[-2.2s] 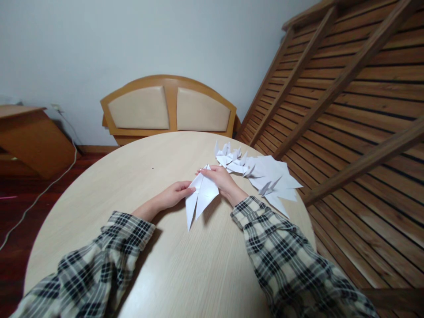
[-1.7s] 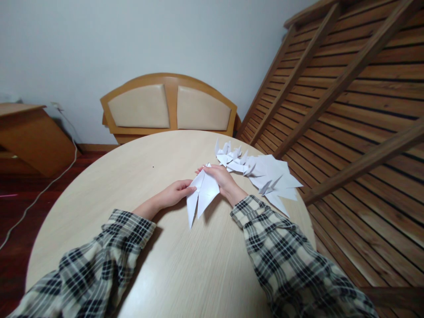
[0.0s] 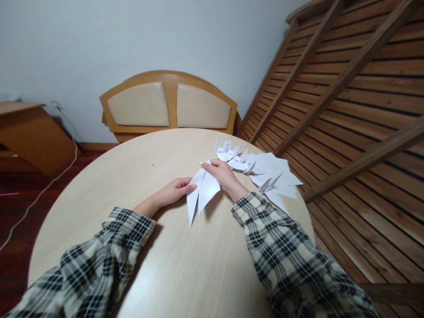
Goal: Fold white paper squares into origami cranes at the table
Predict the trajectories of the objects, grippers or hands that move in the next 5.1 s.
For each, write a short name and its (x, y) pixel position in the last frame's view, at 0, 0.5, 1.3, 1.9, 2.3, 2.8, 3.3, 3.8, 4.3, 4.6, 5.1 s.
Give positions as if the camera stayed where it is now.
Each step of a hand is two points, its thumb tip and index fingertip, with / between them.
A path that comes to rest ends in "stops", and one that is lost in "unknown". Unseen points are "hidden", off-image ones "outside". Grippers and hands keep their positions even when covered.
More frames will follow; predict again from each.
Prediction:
partly folded white paper crane: (202, 188) (202, 187) (202, 191) (203, 185) (203, 183) (207, 174) (212, 170) (213, 169) (202, 179) (200, 184) (200, 187)
left hand: (198, 187)/(200, 191) (195, 182)/(198, 190) (196, 181)/(193, 193) (196, 183)/(199, 186) (196, 184)/(199, 178) (197, 188)/(191, 164) (198, 191)/(202, 184) (199, 194)/(204, 183) (195, 179)/(197, 178) (195, 180)/(198, 182) (196, 182)/(200, 184)
right hand: (200, 164)/(206, 171) (199, 163)/(208, 170) (193, 173)/(198, 176) (198, 165)/(203, 170) (198, 163)/(203, 168) (209, 155)/(211, 159) (218, 149)/(218, 152) (222, 148)/(223, 151) (202, 159)/(204, 162) (196, 165)/(198, 167) (200, 162)/(208, 171)

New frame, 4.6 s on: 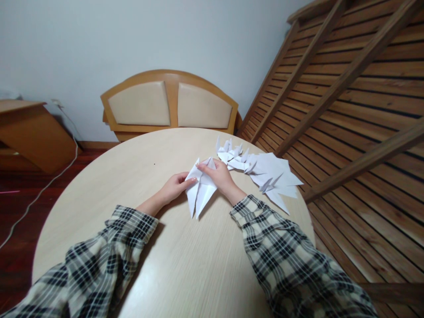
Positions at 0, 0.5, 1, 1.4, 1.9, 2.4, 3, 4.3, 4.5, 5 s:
partly folded white paper crane: (201, 184) (200, 186) (200, 188) (200, 187) (198, 184) (193, 173) (191, 176) (189, 178) (190, 178) (191, 181)
left hand: (196, 179)/(199, 182) (197, 182)/(201, 183) (198, 184)/(201, 186) (198, 184)/(200, 188) (196, 179)/(198, 181) (191, 172)/(190, 170) (190, 174)/(188, 169) (194, 177)/(189, 167) (196, 177)/(191, 167) (194, 180)/(192, 171)
right hand: (197, 165)/(199, 167) (201, 161)/(208, 170) (207, 158)/(206, 167) (210, 157)/(205, 167) (214, 155)/(206, 162) (207, 167)/(201, 174) (198, 181)/(197, 169) (200, 172)/(198, 180) (201, 172)/(197, 181) (199, 173)/(198, 184)

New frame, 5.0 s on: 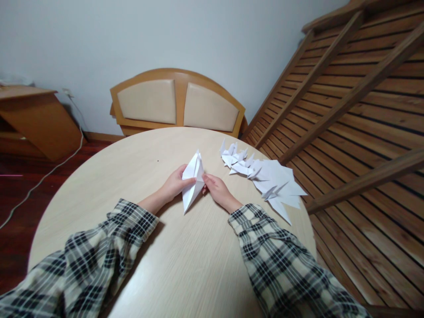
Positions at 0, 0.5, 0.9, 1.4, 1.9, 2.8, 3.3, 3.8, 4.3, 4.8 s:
partly folded white paper crane: (193, 181) (194, 181) (195, 182) (195, 182) (196, 187) (204, 190) (204, 194) (199, 189) (200, 191) (200, 194)
left hand: (197, 180)/(195, 171) (197, 175)/(196, 171) (195, 171)/(196, 172) (200, 181)/(197, 172) (201, 187)/(200, 177) (207, 189)/(206, 178) (209, 195)/(209, 184) (206, 190)/(204, 179) (206, 193)/(205, 180) (207, 196)/(207, 182)
right hand: (203, 174)/(200, 185) (200, 176)/(202, 187) (200, 176)/(202, 187) (202, 175)/(202, 187) (204, 171)/(208, 167) (214, 166)/(212, 170) (223, 161)/(216, 164) (203, 173)/(204, 176) (204, 175)/(205, 177) (206, 174)/(209, 179)

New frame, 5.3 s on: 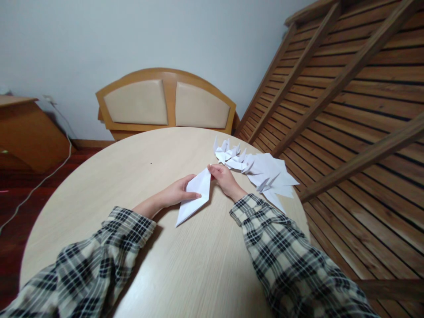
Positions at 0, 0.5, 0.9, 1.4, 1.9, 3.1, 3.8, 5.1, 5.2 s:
partly folded white paper crane: (196, 194) (196, 195) (196, 195) (196, 196) (197, 194) (196, 190) (194, 185) (190, 180) (190, 180)
left hand: (201, 197)/(202, 183) (200, 197)/(202, 183) (201, 197)/(202, 183) (200, 199)/(203, 185) (201, 196)/(202, 184) (202, 193)/(201, 179) (200, 186)/(198, 175) (194, 176)/(190, 170) (194, 176)/(191, 170)
right hand: (207, 165)/(209, 176) (207, 167)/(203, 170) (208, 167)/(204, 171) (209, 165)/(210, 173) (216, 158)/(210, 173) (203, 166)/(207, 176) (200, 168)/(203, 177) (198, 170)/(201, 178) (198, 171)/(202, 178)

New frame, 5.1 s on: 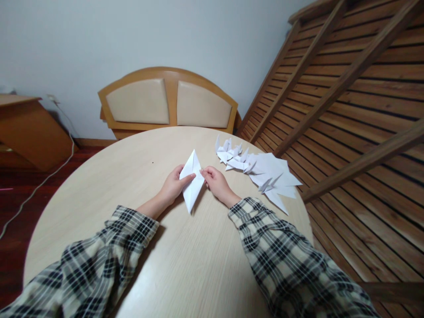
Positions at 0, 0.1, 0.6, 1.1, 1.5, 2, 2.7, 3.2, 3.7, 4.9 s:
partly folded white paper crane: (192, 179) (192, 179) (193, 179) (191, 176) (188, 175) (185, 173) (183, 172) (180, 170) (177, 167) (187, 169)
left hand: (195, 176)/(192, 170) (196, 176)/(193, 170) (197, 176)/(193, 168) (195, 174)/(192, 167) (192, 172)/(191, 171) (187, 166)/(186, 167) (184, 165)/(183, 165) (181, 164)/(180, 164) (178, 162)/(177, 162) (189, 166)/(188, 166)
right hand: (200, 170)/(203, 178) (200, 170)/(203, 178) (200, 170)/(206, 171) (198, 170)/(201, 180) (193, 176)/(198, 185) (191, 185)/(198, 186) (193, 191)/(198, 187) (194, 195)/(195, 187) (195, 189)/(198, 185) (193, 190)/(196, 187)

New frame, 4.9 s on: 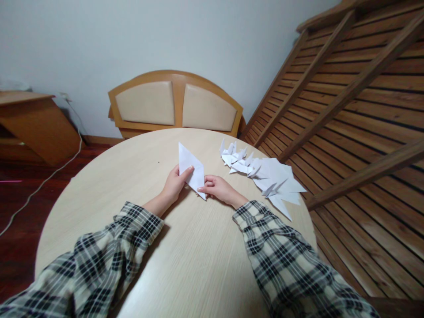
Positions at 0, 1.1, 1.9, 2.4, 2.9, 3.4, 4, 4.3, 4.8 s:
partly folded white paper crane: (192, 170) (189, 168) (200, 185) (201, 187) (200, 191) (200, 194) (199, 197) (202, 195) (201, 185)
left hand: (194, 168)/(193, 167) (191, 168)/(188, 169) (204, 185)/(204, 182) (205, 186)/(206, 185) (203, 191)/(203, 195) (204, 194)/(202, 198) (203, 198)/(200, 201) (206, 197)/(204, 200) (204, 185)/(203, 189)
right hand: (197, 191)/(200, 188) (198, 197)/(202, 193) (202, 179)/(200, 187) (202, 178)/(203, 187) (202, 180)/(201, 184) (207, 174)/(209, 182) (214, 167)/(216, 176) (217, 163)/(219, 174) (205, 172)/(207, 183)

